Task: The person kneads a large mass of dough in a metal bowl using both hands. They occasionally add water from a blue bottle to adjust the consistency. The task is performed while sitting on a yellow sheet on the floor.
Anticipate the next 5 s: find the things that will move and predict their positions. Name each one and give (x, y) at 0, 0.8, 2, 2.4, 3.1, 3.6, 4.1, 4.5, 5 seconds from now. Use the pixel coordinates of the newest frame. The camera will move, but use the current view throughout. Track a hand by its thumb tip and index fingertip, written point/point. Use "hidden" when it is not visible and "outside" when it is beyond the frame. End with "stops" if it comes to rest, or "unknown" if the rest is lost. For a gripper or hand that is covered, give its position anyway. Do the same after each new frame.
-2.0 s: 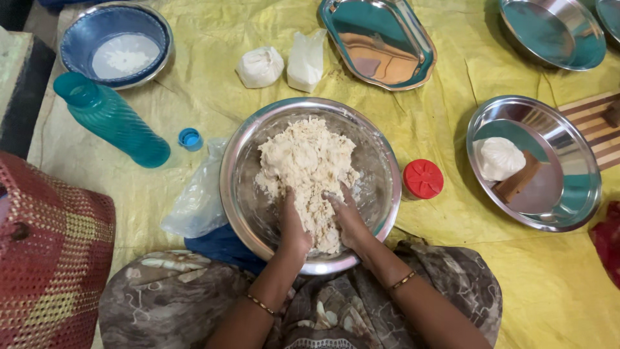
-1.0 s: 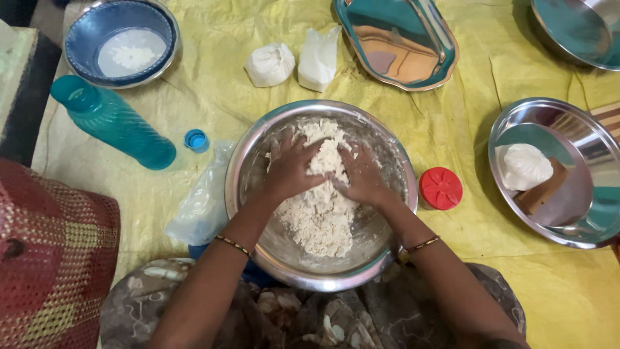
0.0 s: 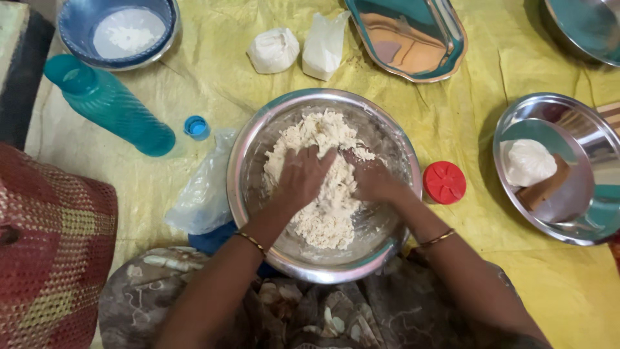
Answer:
crumbly pale dough: (321, 177) (310, 176) (323, 180) (316, 191) (321, 201) (316, 200) (318, 205) (318, 202) (320, 198)
left hand: (311, 168)/(332, 144) (342, 181)/(342, 173) (293, 133)/(290, 125) (299, 128)/(304, 133) (303, 195)/(309, 160) (304, 179)/(310, 152) (284, 221)/(287, 217) (294, 189)/(284, 178) (296, 133)/(301, 134)
right hand: (357, 196)/(348, 154) (323, 191)/(346, 130) (348, 124)/(346, 119) (338, 138)/(343, 130) (329, 206)/(318, 168) (333, 191)/(331, 151) (365, 224)/(351, 210) (352, 176)/(361, 159) (344, 142)/(346, 142)

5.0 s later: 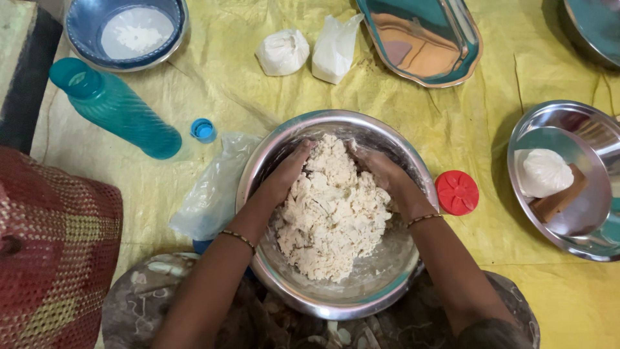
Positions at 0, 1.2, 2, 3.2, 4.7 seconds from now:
crumbly pale dough: (330, 208) (324, 190) (322, 184) (324, 194) (327, 191)
left hand: (308, 143)/(313, 143) (306, 171)/(312, 139) (292, 225)/(306, 210) (308, 153)/(307, 150) (311, 214)/(318, 176)
right hand: (356, 151)/(357, 151) (336, 177)/(332, 138) (362, 221)/(346, 213) (326, 176)/(322, 157) (344, 214)/(350, 202)

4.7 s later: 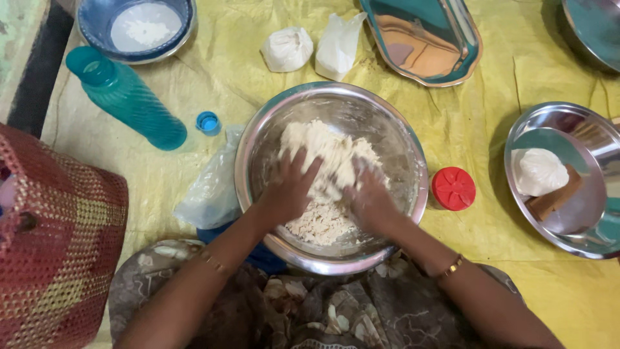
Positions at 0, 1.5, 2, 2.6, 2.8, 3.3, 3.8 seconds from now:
left hand: (310, 199)/(318, 162) (319, 173)/(298, 185) (313, 169)/(298, 170) (313, 162)/(311, 164) (326, 148)/(316, 143) (327, 187)/(329, 155) (320, 199)/(326, 179)
right hand: (342, 201)/(347, 189) (351, 173)/(343, 177) (321, 193)/(330, 187) (332, 187)/(336, 174) (346, 169)/(362, 154) (345, 186)/(346, 166) (346, 205)/(345, 203)

